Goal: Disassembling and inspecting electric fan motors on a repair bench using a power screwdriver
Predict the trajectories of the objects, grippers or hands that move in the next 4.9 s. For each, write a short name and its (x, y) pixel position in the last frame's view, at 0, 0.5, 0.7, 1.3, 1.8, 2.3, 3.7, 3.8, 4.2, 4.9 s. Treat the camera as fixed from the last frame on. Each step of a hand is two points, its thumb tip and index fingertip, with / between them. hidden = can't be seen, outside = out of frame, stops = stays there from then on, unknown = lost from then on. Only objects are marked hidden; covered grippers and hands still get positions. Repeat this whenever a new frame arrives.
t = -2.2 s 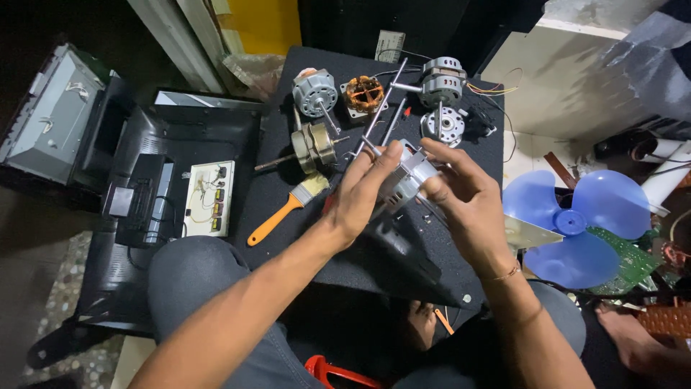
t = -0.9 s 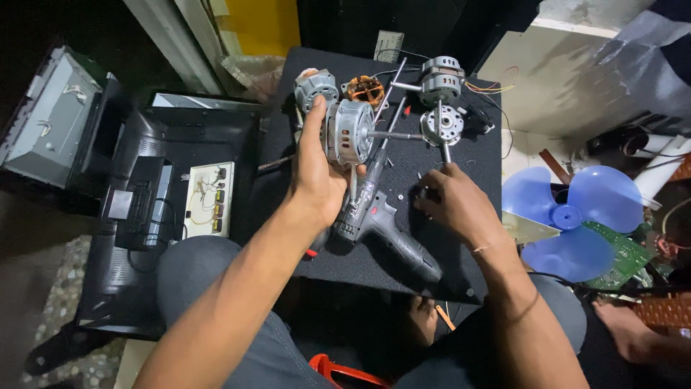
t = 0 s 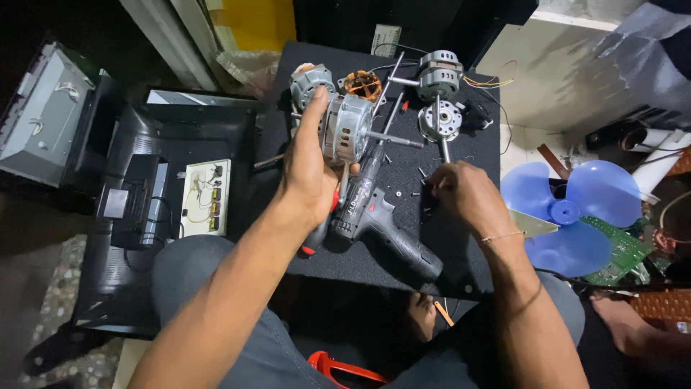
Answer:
silver fan motor with long shaft: (347, 129) (346, 130) (347, 130) (354, 134) (348, 130) (343, 127) (314, 115) (306, 109) (282, 91) (362, 134)
silver fan motor with red and yellow wires: (441, 76) (441, 76) (441, 76) (441, 76) (441, 76) (441, 76) (441, 76) (439, 72) (443, 70) (469, 17)
left hand: (325, 88)/(343, 114) (325, 88)/(343, 116) (326, 90)/(344, 117) (337, 94)/(352, 122) (325, 93)/(347, 113) (317, 89)/(344, 107) (295, 82)/(307, 106) (285, 71)/(301, 96) (251, 62)/(283, 73) (359, 98)/(345, 120)
right hand: (438, 193)/(432, 187) (453, 195)/(447, 192) (458, 204)/(456, 208) (447, 216)/(450, 216) (482, 272)/(484, 265) (476, 280)/(468, 274) (434, 114)/(451, 117) (434, 112)/(449, 115) (446, 103)/(441, 112) (488, 67)/(473, 61)

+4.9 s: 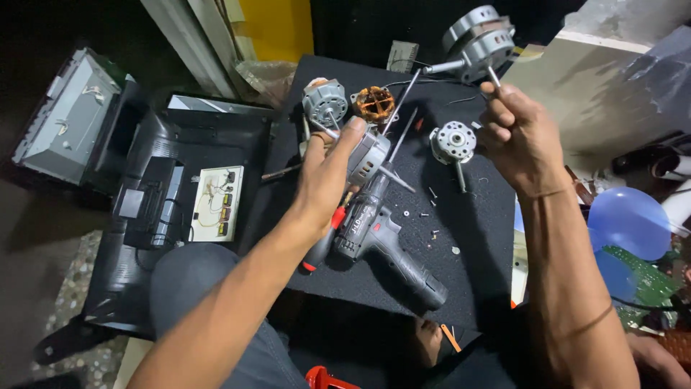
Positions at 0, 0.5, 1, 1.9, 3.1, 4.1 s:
silver fan motor with long shaft: (364, 157) (376, 130) (397, 142) hidden (433, 133) (433, 133)
silver fan motor with red and yellow wires: (479, 43) (560, 74) (545, 164) (465, 171) (392, 189) (458, 237)
left hand: (362, 120)/(350, 139) (402, 121)/(360, 108) (417, 136)/(375, 133) (388, 112)/(400, 129) (366, 159)/(395, 156) (463, 284)/(456, 193)
right hand: (501, 91)/(486, 84) (558, 136)/(547, 150) (550, 161)/(551, 158) (511, 158)/(482, 162) (460, 178)/(430, 178) (474, 188)/(442, 191)

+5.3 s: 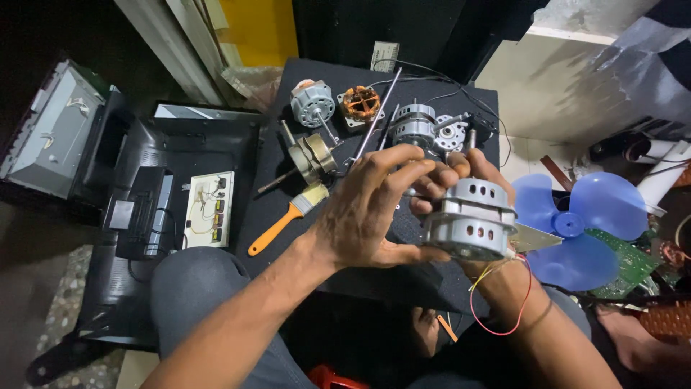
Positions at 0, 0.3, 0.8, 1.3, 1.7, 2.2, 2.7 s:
silver fan motor with red and yellow wires: (471, 220) (485, 240) (485, 221) (493, 158) (495, 158) (499, 159) (492, 162)
small gray motor with exposed copper winding: (312, 103) (312, 103) (312, 103) (312, 103) (313, 98) (328, 61) (313, 100)
left hand: (446, 258)/(429, 162) (453, 259)/(443, 188) (442, 266)/(442, 183) (313, 111)/(268, 66) (325, 109)/(314, 84) (344, 81)/(325, 39) (326, 116)/(301, 93)
right hand: (473, 152)/(465, 174) (507, 166)/(492, 201) (517, 164)/(510, 185) (530, 113)/(518, 137) (523, 118)/(519, 134) (522, 122)/(516, 134) (516, 124)/(507, 135)

